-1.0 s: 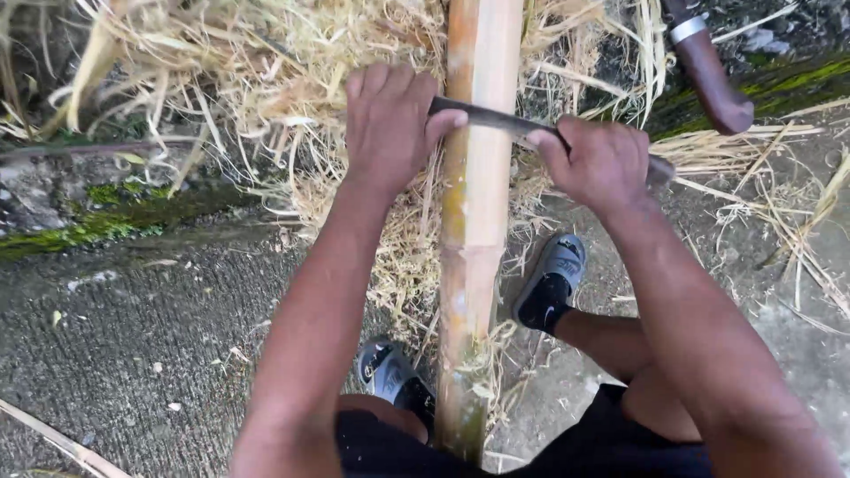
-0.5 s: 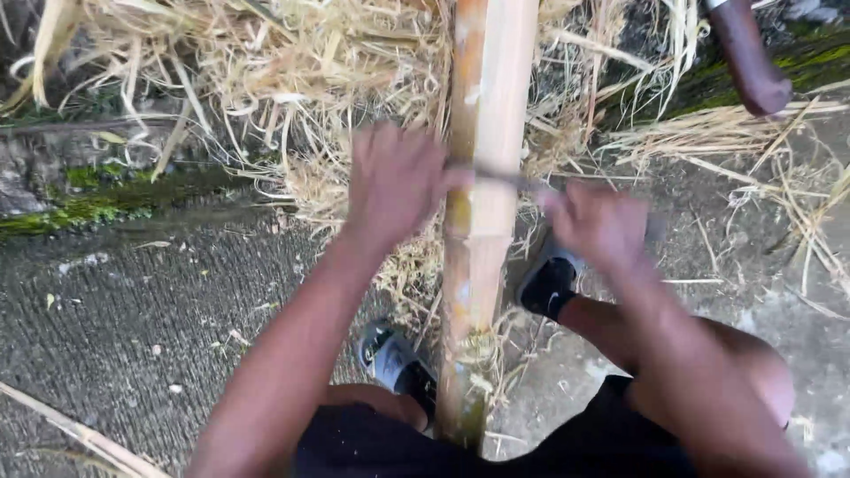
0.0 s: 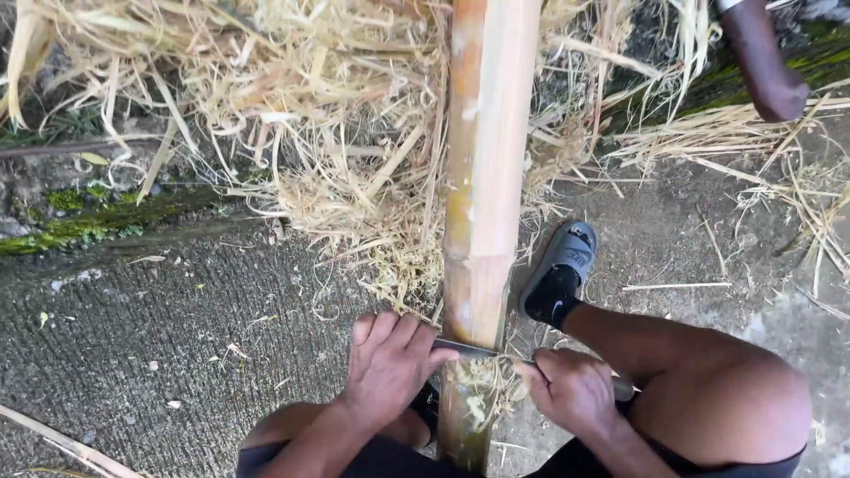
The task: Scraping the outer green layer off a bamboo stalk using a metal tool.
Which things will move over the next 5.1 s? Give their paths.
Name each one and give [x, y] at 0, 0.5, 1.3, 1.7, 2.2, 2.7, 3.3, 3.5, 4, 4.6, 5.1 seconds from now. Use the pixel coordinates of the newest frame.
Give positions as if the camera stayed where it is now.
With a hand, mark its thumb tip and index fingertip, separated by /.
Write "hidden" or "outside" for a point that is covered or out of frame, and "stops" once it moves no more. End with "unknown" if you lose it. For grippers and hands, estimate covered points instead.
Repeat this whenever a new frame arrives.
long metal scraping knife: [489, 355] [513, 155] [495, 352] [503, 205] [499, 216] [497, 303] [495, 351] [508, 208] [508, 283] [508, 337] [510, 259]
left hand: [456, 346]/[423, 332] [461, 161]/[420, 148] [456, 347]/[434, 326] [461, 205]/[429, 187] [456, 217]/[417, 212] [458, 312]/[427, 291] [436, 357]/[409, 341] [467, 211]/[429, 200] [468, 288]/[442, 273] [469, 339]/[438, 329] [477, 265]/[450, 253]
right hand: [528, 351]/[547, 365] [537, 167]/[581, 188] [519, 358]/[545, 364] [523, 213]/[561, 234] [525, 228]/[559, 246] [521, 317]/[550, 332] [514, 360]/[549, 373] [530, 226]/[570, 244] [531, 296]/[569, 310] [527, 342]/[558, 351] [536, 271]/[571, 287]

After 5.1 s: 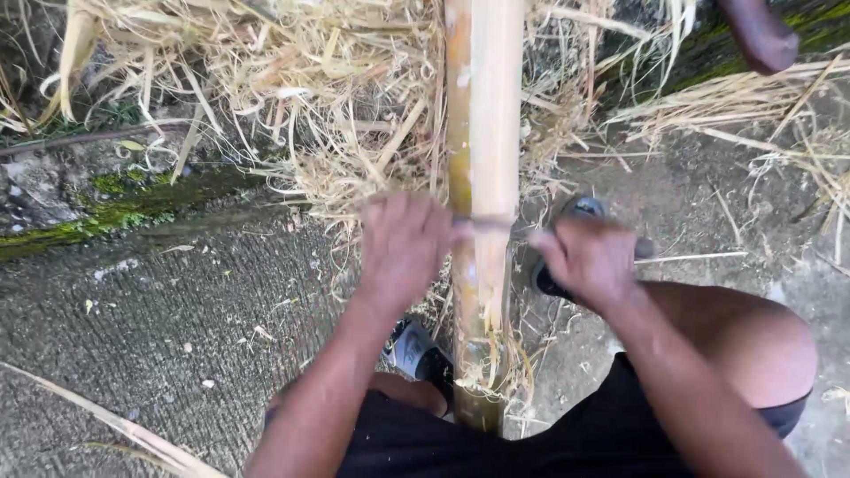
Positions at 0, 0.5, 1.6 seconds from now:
long metal scraping knife: [505, 227] [508, 164] [508, 205]
left hand: [470, 234]/[444, 224] [472, 168]/[441, 159] [454, 221]/[399, 185]
right hand: [532, 238]/[570, 253] [537, 181]/[574, 195] [537, 223]/[551, 222]

